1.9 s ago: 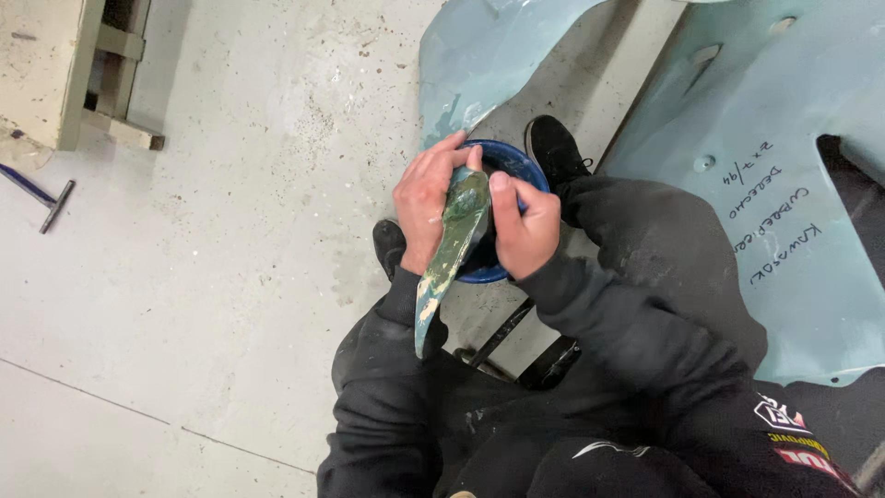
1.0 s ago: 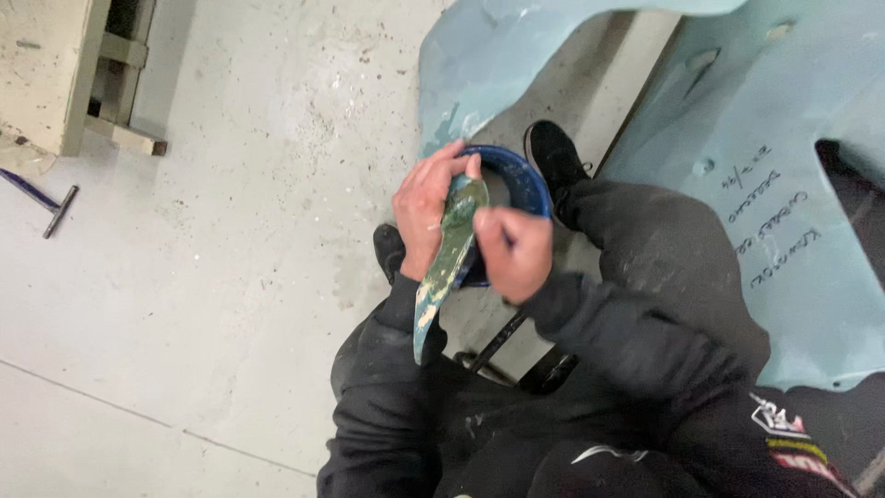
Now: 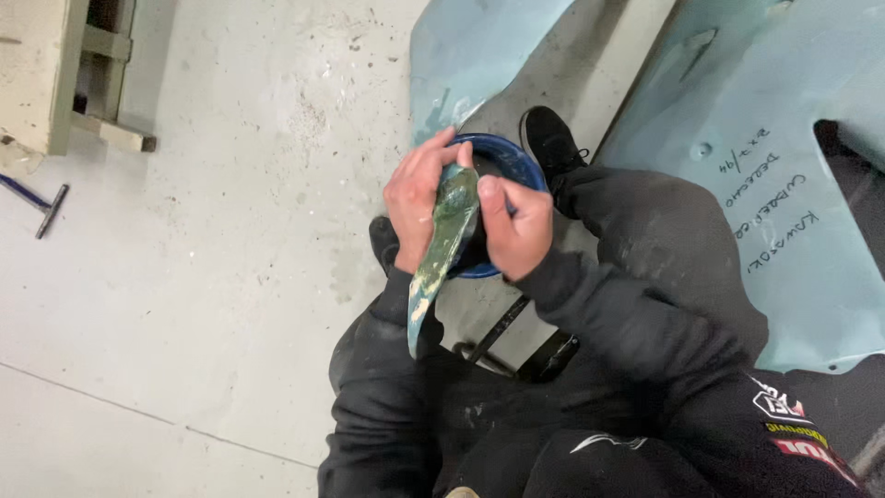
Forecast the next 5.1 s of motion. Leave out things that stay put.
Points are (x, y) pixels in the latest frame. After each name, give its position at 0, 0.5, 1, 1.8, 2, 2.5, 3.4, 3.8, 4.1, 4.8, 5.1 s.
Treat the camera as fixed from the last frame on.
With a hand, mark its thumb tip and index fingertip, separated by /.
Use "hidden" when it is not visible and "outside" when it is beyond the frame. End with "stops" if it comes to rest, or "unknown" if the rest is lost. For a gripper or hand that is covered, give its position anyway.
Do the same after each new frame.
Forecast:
black and blue sandpaper sheet: hidden (470, 259) (470, 265) (473, 263) (484, 239) (474, 258) (482, 249) (479, 259) (481, 254) (485, 246) (488, 244)
right hand: (491, 180)/(498, 227) (474, 196)/(486, 236) (476, 199)/(486, 248) (486, 184)/(491, 233) (496, 169)/(501, 219) (483, 185)/(495, 239) (491, 166)/(486, 207) (490, 182)/(492, 226) (489, 171)/(486, 215) (487, 164)/(480, 203) (487, 163)/(481, 203)

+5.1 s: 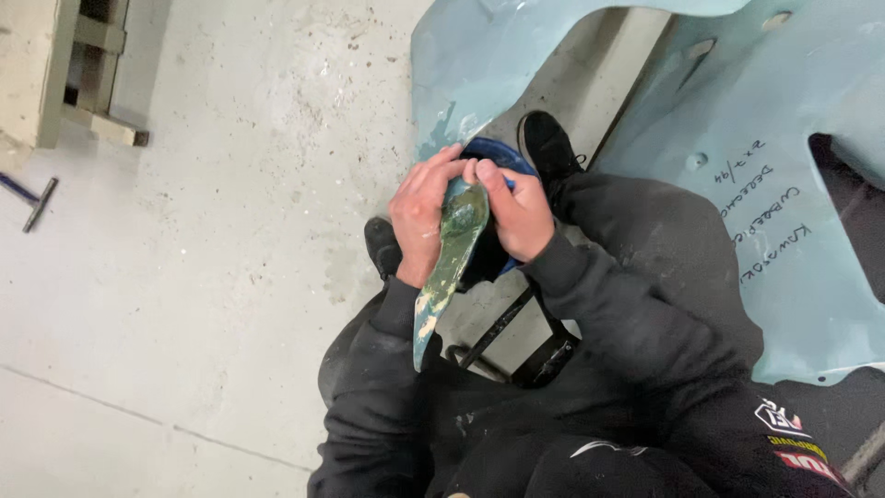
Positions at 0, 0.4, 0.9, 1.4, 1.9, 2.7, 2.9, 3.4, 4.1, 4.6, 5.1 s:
light blue fairing panel with green tip: (463, 86) (458, 88) (451, 93) (445, 95) (454, 84) (457, 92) (457, 92) (459, 89) (484, 65) (484, 28) (489, 27)
black and blue sandpaper sheet: (485, 252) (503, 245) (514, 238) (526, 260) (529, 236) (509, 229) (509, 227) (501, 256) (508, 225) (527, 215) (555, 190)
left hand: (472, 166)/(468, 162) (459, 173)/(455, 142) (469, 179)/(460, 160) (470, 177)/(459, 160) (475, 178)/(455, 158) (481, 179)/(460, 159) (481, 179)/(461, 161) (483, 179)/(463, 160) (502, 161)/(480, 141) (481, 133)/(449, 109) (486, 128)/(460, 112)
right hand: (486, 171)/(479, 211) (475, 163)/(482, 208) (483, 178)/(498, 216) (497, 207)/(512, 244) (503, 216)/(517, 252) (495, 223)/(499, 246) (496, 221)/(499, 242) (473, 263)/(475, 261) (498, 217)/(501, 204) (532, 194)/(524, 175) (562, 187)/(531, 178)

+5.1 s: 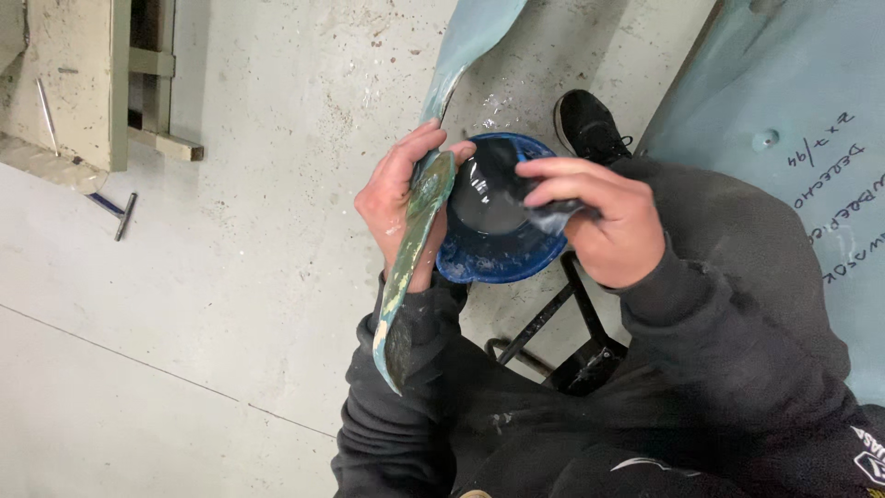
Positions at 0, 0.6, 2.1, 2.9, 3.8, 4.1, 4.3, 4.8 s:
light blue fairing panel with green tip: (467, 39) (475, 47) (470, 61) (467, 64) (473, 59) (471, 64) (475, 63) (497, 48)
black and blue sandpaper sheet: (556, 212) (560, 142) (505, 138) (509, 168) (525, 171) (508, 172) (513, 171) (531, 142)
left hand: (475, 148)/(443, 135) (489, 161)/(479, 144) (505, 185)/(495, 153) (487, 170)/(484, 162) (504, 181)/(477, 133) (501, 183)/(493, 172) (505, 184)/(497, 176) (481, 165)/(476, 147)
right hand: (567, 206)/(524, 201) (590, 138)/(591, 111) (505, 175)/(501, 169) (529, 181)/(530, 149) (534, 158)/(554, 159) (519, 176)/(518, 168) (516, 173)/(513, 110) (517, 141)/(511, 151)

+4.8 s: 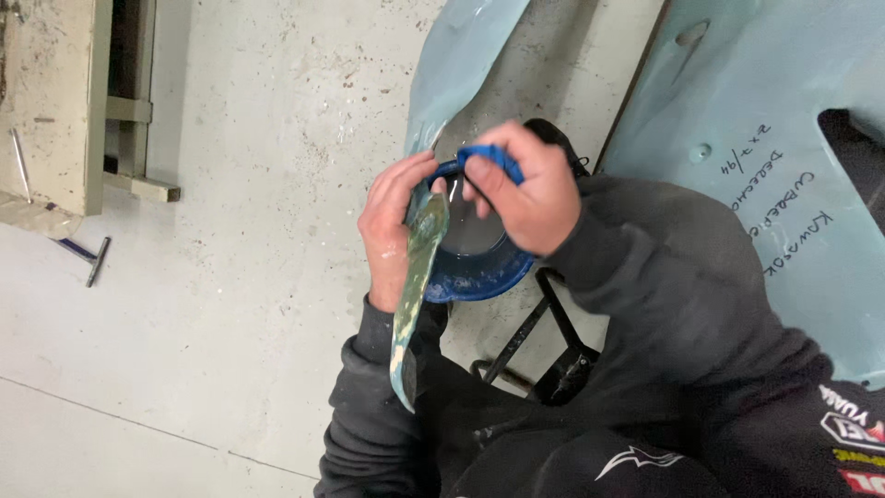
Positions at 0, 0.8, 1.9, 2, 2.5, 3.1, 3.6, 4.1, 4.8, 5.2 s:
light blue fairing panel with green tip: (448, 80) (458, 85) (456, 86) (454, 85) (452, 84) (445, 87) (438, 90) (437, 90) (435, 92) (429, 92)
black and blue sandpaper sheet: (484, 158) (472, 199) (473, 210) (470, 198) (470, 209) (467, 217) (454, 238) (461, 230) (461, 214) (456, 224)
left hand: (443, 181)/(437, 165) (453, 183)/(450, 169) (462, 190)/(453, 170) (460, 189)/(451, 166) (462, 191)/(447, 167) (462, 196)/(443, 167) (448, 187)/(437, 164) stops
right hand: (471, 157)/(468, 167) (463, 190)/(484, 237) (470, 203)/(495, 246) (464, 195)/(487, 237) (463, 207)/(485, 248) (460, 211)/(482, 250) (443, 231)/(467, 264) (450, 222)/(468, 264) (450, 205)/(483, 253) (440, 220)/(476, 258)

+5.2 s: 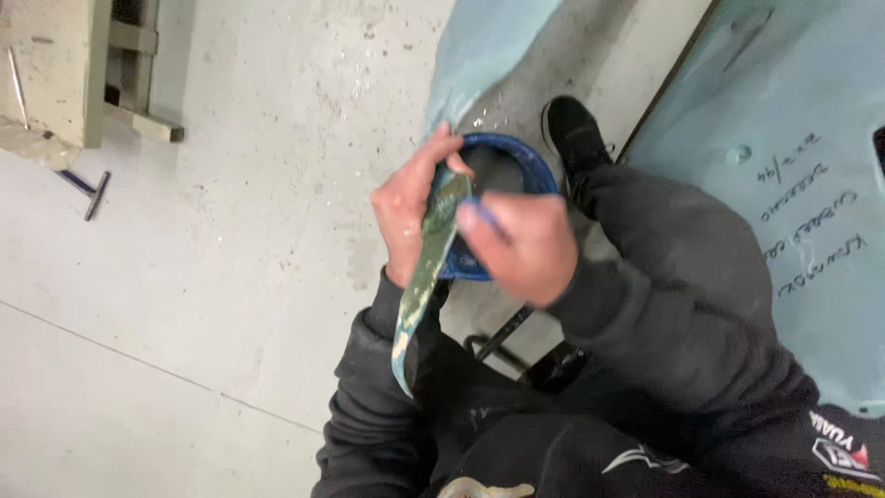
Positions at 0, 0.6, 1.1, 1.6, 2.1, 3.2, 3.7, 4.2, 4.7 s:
light blue fairing panel with green tip: (467, 61) (464, 58) (464, 61) (462, 58) (474, 45) (466, 44) (463, 42) (462, 43) (458, 36)
black and blue sandpaper sheet: (480, 212) (466, 243) (478, 220) (482, 193) (483, 210) (477, 204) (482, 199) (480, 156) (492, 148)
left hand: (479, 176)/(464, 146) (467, 171)/(458, 142) (469, 177)/(457, 144) (470, 175)/(450, 141) (472, 184)/(451, 148) (458, 158)/(455, 134) (448, 157)/(435, 123) (457, 169)/(424, 117) (463, 177)/(417, 112)
right hand: (464, 207)/(496, 250) (442, 238)/(488, 272) (451, 218)/(492, 250) (467, 185)/(507, 231) (459, 201)/(485, 253) (461, 199)/(494, 242) (471, 194)/(484, 243) (476, 158)/(457, 94) (490, 145)/(491, 66)

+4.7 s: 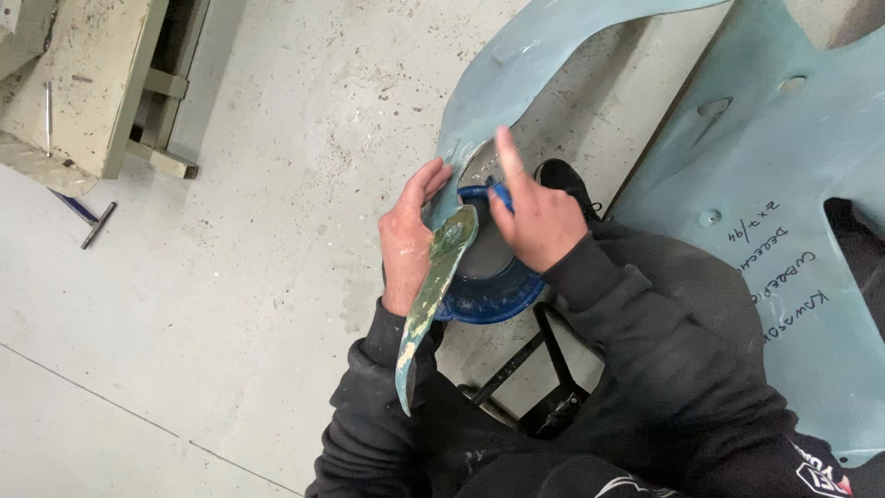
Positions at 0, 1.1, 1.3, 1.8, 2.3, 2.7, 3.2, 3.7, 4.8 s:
light blue fairing panel with green tip: (480, 102) (461, 106) (464, 102) (472, 100) (499, 102) (500, 98) (487, 101) (477, 104) (460, 123)
black and blue sandpaper sheet: (501, 195) hidden hidden hidden (459, 245) (469, 264) (475, 285) (478, 277) (483, 272)
left hand: (476, 217)/(440, 160) (471, 211)/(441, 169) (470, 206)/(446, 166) (472, 199)/(451, 164) (468, 211)/(448, 178) (459, 209)/(444, 177) (460, 212)/(440, 180) (458, 205)/(442, 181) (470, 220)/(450, 187)
right hand: (498, 192)/(504, 128) (447, 237)/(447, 224) (444, 244)/(446, 233) (442, 254)/(447, 245) (451, 253)/(452, 242) (447, 282)/(452, 257) (465, 274)/(455, 270) (468, 264)/(461, 256) (458, 234)/(478, 272)

